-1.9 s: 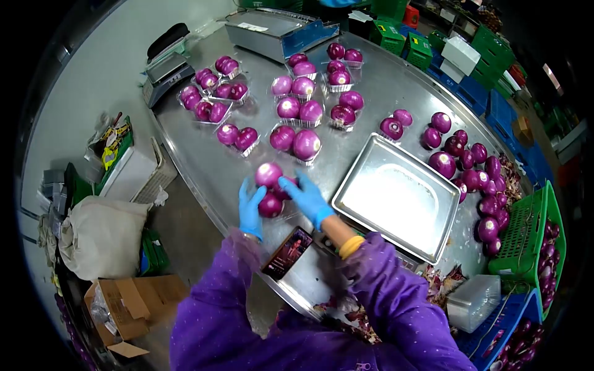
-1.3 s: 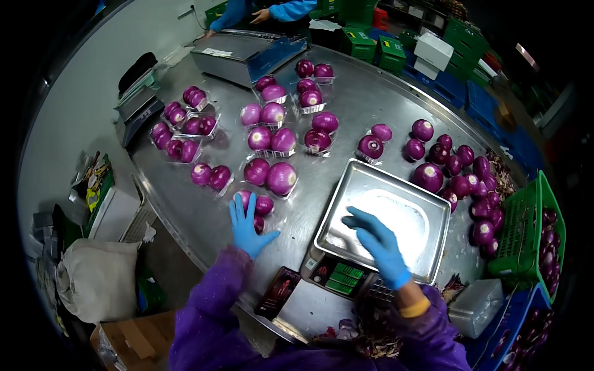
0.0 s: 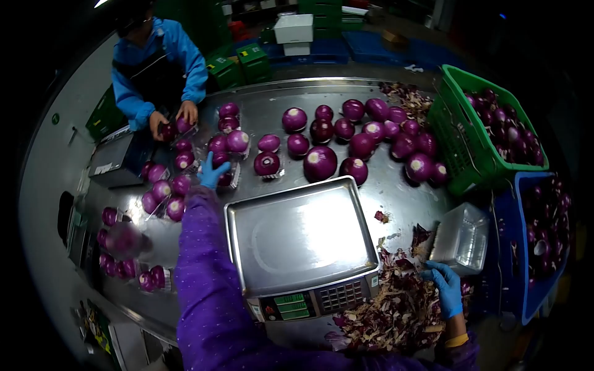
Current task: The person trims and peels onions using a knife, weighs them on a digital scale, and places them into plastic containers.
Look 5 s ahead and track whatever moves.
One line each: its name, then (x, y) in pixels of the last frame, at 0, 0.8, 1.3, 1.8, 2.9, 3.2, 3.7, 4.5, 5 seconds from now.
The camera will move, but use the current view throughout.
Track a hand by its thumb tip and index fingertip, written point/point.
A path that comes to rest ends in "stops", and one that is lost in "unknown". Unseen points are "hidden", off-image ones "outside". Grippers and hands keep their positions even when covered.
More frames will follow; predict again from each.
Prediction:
clear plastic container with three red onions: (221, 171) (319, 243) stops
curved knife with wooden handle: (418, 329) (418, 329) (418, 329) (416, 327) (426, 318) (431, 316) (454, 306) (429, 322) (434, 314)
large red onion: hidden hidden (509, 299) (509, 299) (508, 304) (504, 305) (457, 315) (429, 325) (424, 335)
left hand: (228, 164)/(209, 152) (436, 285)/(449, 252) (460, 275)/(464, 269) (476, 274)/(481, 272) (514, 303)/(520, 301) (511, 306)/(516, 304) (474, 321)/(468, 299) (454, 339)/(434, 312) (451, 347)/(429, 320)
right hand: (433, 271)/(429, 263) (466, 272)/(465, 267) (456, 318)/(458, 310) (437, 337)/(442, 326) (450, 334)/(447, 323) (453, 334)/(450, 322) (458, 328)/(459, 318) (449, 333)/(455, 327) (441, 330)/(449, 324)

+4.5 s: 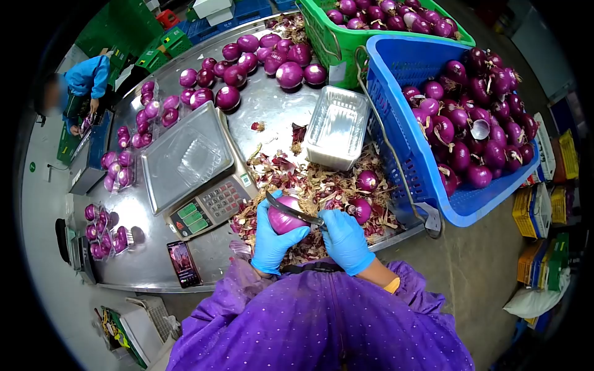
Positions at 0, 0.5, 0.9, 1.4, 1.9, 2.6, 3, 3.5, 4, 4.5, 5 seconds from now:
curved knife with wooden handle: (299, 215) (325, 213) (284, 221) (316, 213) (315, 179) (279, 215) (290, 217) (282, 225) (278, 243) (318, 216) (337, 226)
large red onion: (287, 215) (268, 222) (273, 224) (260, 225) (281, 212) (267, 218) (263, 222) (267, 226) (275, 237) (267, 236) (177, 145)
left hand: (309, 230)/(278, 196) (289, 236)/(253, 198) (287, 238)/(259, 200) (284, 236)/(239, 200) (287, 238)/(258, 187) (282, 240)/(251, 191) (276, 243)/(252, 195) (234, 216)/(275, 208) (237, 217)/(288, 215) (236, 229)/(279, 215) (195, 153)/(169, 132)
right hand: (325, 229)/(324, 220) (334, 230)/(341, 223) (315, 229)/(313, 221) (322, 226)/(329, 220) (294, 219)/(292, 197) (305, 222)/(306, 215) (316, 224)/(317, 216) (315, 228)/(314, 222) (309, 237)/(309, 231) (337, 222)/(336, 216) (336, 235)/(341, 230)

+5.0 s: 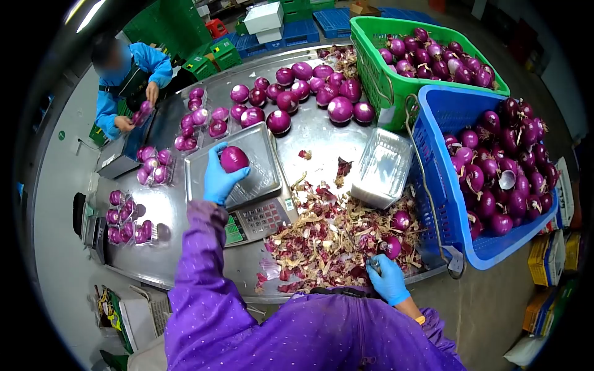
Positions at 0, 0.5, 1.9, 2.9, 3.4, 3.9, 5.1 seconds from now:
curved knife with wooden handle: (369, 259) (366, 254) (394, 247) (355, 229) (356, 230) (373, 222) (323, 233)
large red onion: hidden hidden (363, 209) (337, 238) (339, 239) (321, 237) (300, 236)
left hand: (248, 171)/(224, 146) (236, 167)/(230, 141) (377, 215)/(363, 185) (337, 231)/(336, 218) (342, 236)/(340, 216) (340, 254)/(311, 208) (316, 252)/(287, 215)
right hand: (368, 267)/(373, 263) (364, 266)/(369, 260) (382, 258)/(385, 255) (366, 250)/(371, 242) (366, 250)/(371, 242) (357, 244)/(360, 227) (346, 250)/(346, 242)

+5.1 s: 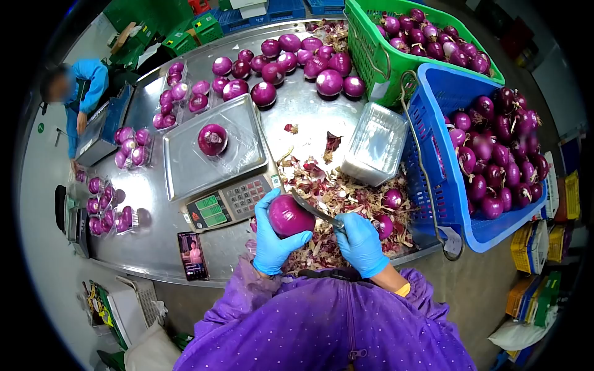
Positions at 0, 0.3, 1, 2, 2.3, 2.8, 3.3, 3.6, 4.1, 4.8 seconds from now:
curved knife with wooden handle: (318, 213) (346, 218) (317, 195) (290, 246) hidden hidden hidden hidden hidden (306, 248)
large red onion: (213, 139) (213, 139) (211, 139) (212, 136) (212, 136) (211, 135) (137, 185) (142, 210) (135, 180) (135, 168)
large red onion: (291, 216) (229, 180) (237, 149) (232, 150) (226, 149) (230, 154) (153, 198) (154, 218) (147, 177) (143, 165)
clear plastic container: (221, 148) (221, 148) (221, 148) (221, 148) (221, 148) (219, 146) (144, 193) (148, 215) (141, 179) (142, 168)
left hand: (312, 234)/(278, 194) (254, 198)/(213, 159) (213, 150)/(203, 121) (216, 150)/(211, 117) (214, 152)/(207, 120) (209, 156)/(195, 141) (142, 206)/(131, 197) (149, 228)/(139, 222) (140, 190)/(132, 194) (128, 178)/(128, 176)
right hand: (341, 230)/(341, 222) (347, 228)/(351, 222) (316, 210)/(319, 207) (228, 164)/(230, 131) (221, 165)/(221, 131) (218, 152)/(239, 134) (151, 202)/(162, 176) (153, 222)/(162, 203) (204, 187)/(206, 181) (335, 241)/(338, 236)

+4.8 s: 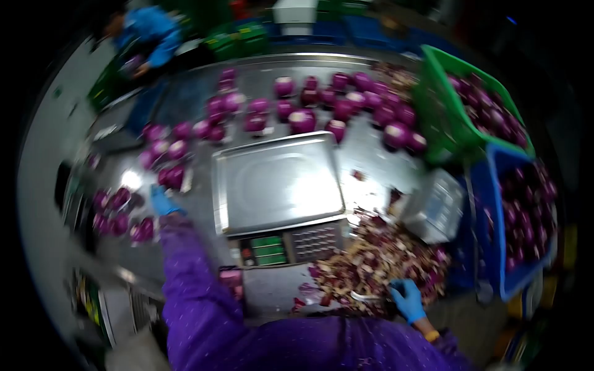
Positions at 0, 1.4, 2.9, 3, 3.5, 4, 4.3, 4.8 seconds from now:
curved knife with wooden handle: (376, 298) (421, 284) (425, 289) (425, 291) (463, 274) (458, 290) (445, 287) (424, 283)
large red onion: hidden hidden (484, 230) (489, 229) (468, 247) (405, 280) (411, 284) (403, 291)
left hand: (156, 186)/(155, 182) (425, 215)/(429, 212) (484, 240)/(486, 216) (490, 238)/(490, 215) (472, 252)/(459, 227) (408, 287)/(398, 267) (423, 295)/(400, 265) (416, 304)/(385, 267)
right hand: (392, 290)/(394, 285) (407, 299)/(409, 296) (408, 294)/(407, 291) (408, 294)/(407, 290) (438, 285)/(435, 280) (433, 297)/(443, 283) (425, 296)/(434, 283) (409, 295)/(413, 289)

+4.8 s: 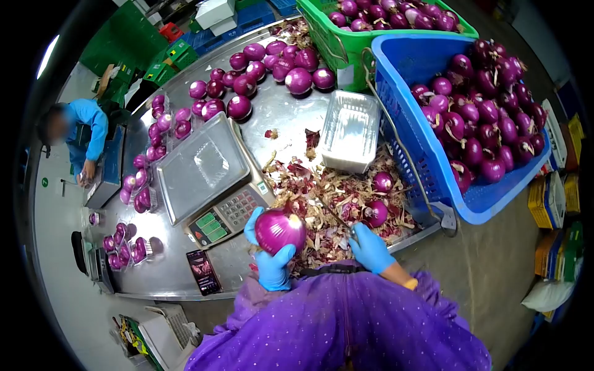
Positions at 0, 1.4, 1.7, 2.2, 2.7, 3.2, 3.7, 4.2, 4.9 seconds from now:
curved knife with wooden handle: (342, 221) (315, 188) (332, 187) (334, 197) (304, 215) (296, 221) (337, 215) (335, 224) (338, 223)
large red onion: (280, 233) (286, 240) (281, 230) (290, 221) (282, 223) (286, 225) (294, 236) (195, 154) (172, 163)
left hand: (293, 246)/(257, 211) (312, 254)/(264, 226) (305, 254)/(252, 206) (304, 244)/(269, 198) (302, 239)/(260, 200) (287, 239)/(274, 203) (265, 225)/(295, 217) (204, 168)/(190, 142) (155, 148)/(141, 119)
right hand: (350, 238)/(353, 230) (305, 221)/(307, 221) (324, 212)/(321, 207) (320, 207)/(325, 190) (322, 233)/(326, 226) (323, 232)/(324, 225) (342, 223)/(347, 219) (339, 237)/(341, 233) (338, 235)/(339, 233)

